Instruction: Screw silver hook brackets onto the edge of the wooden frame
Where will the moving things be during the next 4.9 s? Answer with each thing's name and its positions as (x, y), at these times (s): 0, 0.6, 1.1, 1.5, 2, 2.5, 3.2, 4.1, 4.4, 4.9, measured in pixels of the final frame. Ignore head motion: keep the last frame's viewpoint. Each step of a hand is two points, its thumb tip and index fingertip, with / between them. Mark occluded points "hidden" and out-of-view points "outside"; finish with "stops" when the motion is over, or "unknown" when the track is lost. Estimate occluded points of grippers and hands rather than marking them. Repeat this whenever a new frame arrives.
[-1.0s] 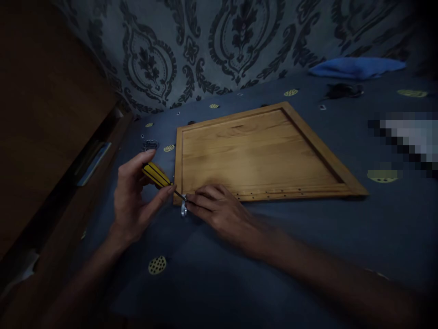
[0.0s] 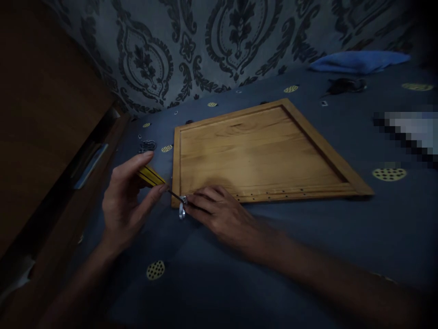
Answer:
left hand: (167, 186)/(149, 154) (173, 179)/(167, 144) (171, 176)/(160, 146) (169, 177)/(158, 148) (169, 179)/(157, 151) (169, 179)/(157, 153) (165, 178)/(157, 150) (167, 181)/(158, 153) (168, 180)/(160, 151) (172, 182)/(163, 155)

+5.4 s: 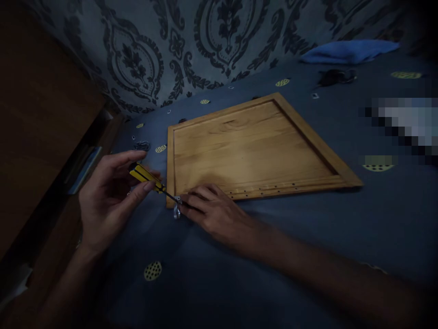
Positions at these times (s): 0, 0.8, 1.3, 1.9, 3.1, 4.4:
left hand: (159, 182)/(147, 151) (157, 182)/(148, 153) (158, 183)/(153, 160) (155, 176)/(156, 158) (165, 151)/(177, 176) (156, 141)/(163, 162)

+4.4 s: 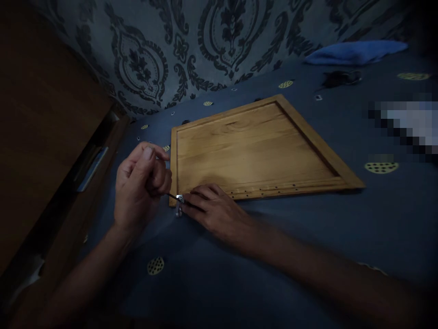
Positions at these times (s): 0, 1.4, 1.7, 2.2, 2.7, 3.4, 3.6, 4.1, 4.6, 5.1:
yellow and black screwdriver: (156, 186) (156, 182) (162, 177) (160, 183) (159, 183) (143, 178) (151, 181) (157, 184) stops
left hand: (161, 142)/(167, 162) (160, 138)/(167, 159) (174, 173)/(176, 155) (169, 184)/(173, 183) (168, 186)/(169, 184) (157, 178)/(153, 175) (164, 183)/(164, 180) (173, 186)/(169, 184) stops

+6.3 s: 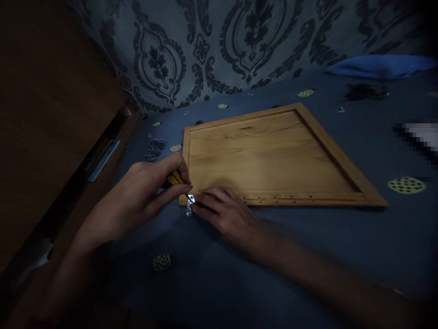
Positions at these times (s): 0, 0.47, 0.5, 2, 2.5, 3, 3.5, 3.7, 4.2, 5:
yellow and black screwdriver: (177, 182) (178, 181) (178, 181) (166, 175) (147, 184) (157, 187) (161, 188) (155, 187) (158, 189) (165, 188)
left hand: (192, 186)/(185, 185) (189, 182)/(187, 183) (190, 182)/(187, 183) (180, 176)/(175, 176) (156, 176)/(152, 179) (168, 181)/(165, 183) (171, 185)/(171, 187) (162, 182)/(161, 183) (167, 186)/(166, 186) (175, 185)/(171, 186)

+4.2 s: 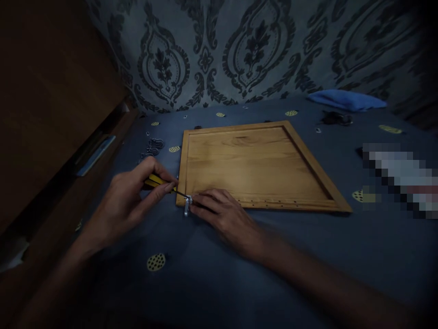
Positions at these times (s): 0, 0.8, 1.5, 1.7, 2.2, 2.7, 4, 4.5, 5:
left hand: (174, 183)/(172, 183) (181, 182)/(176, 184) (166, 195)/(171, 191) (171, 204)/(178, 197) (136, 173)/(145, 159) (115, 173)/(124, 164) unknown
right hand: (199, 214)/(186, 208) (200, 212)/(185, 209) (202, 212)/(185, 209) (203, 210)/(184, 209) (206, 209)/(183, 208) (207, 209)/(183, 209) (196, 220)/(184, 211) stops

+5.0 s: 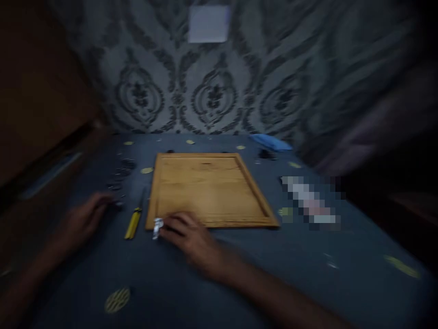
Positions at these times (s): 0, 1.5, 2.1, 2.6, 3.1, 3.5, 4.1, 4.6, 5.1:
yellow and black screwdriver: (136, 214) (134, 215) (118, 202) (141, 202) (147, 205) (155, 199) (155, 198) (159, 199) (161, 200)
left hand: (110, 205)/(115, 204) (122, 223)/(139, 220) (121, 202)/(120, 197) (145, 202)/(145, 200) (152, 209)/(147, 205) (161, 203)/(161, 177) (167, 198)/(160, 191) (180, 176)/(157, 202) (189, 184)/(154, 203)
right hand: (166, 243)/(156, 233) (173, 232)/(156, 231) (171, 233)/(157, 231) (171, 234)/(157, 231) (169, 235)/(157, 231) (170, 234)/(156, 230) (167, 236)/(155, 229) stops

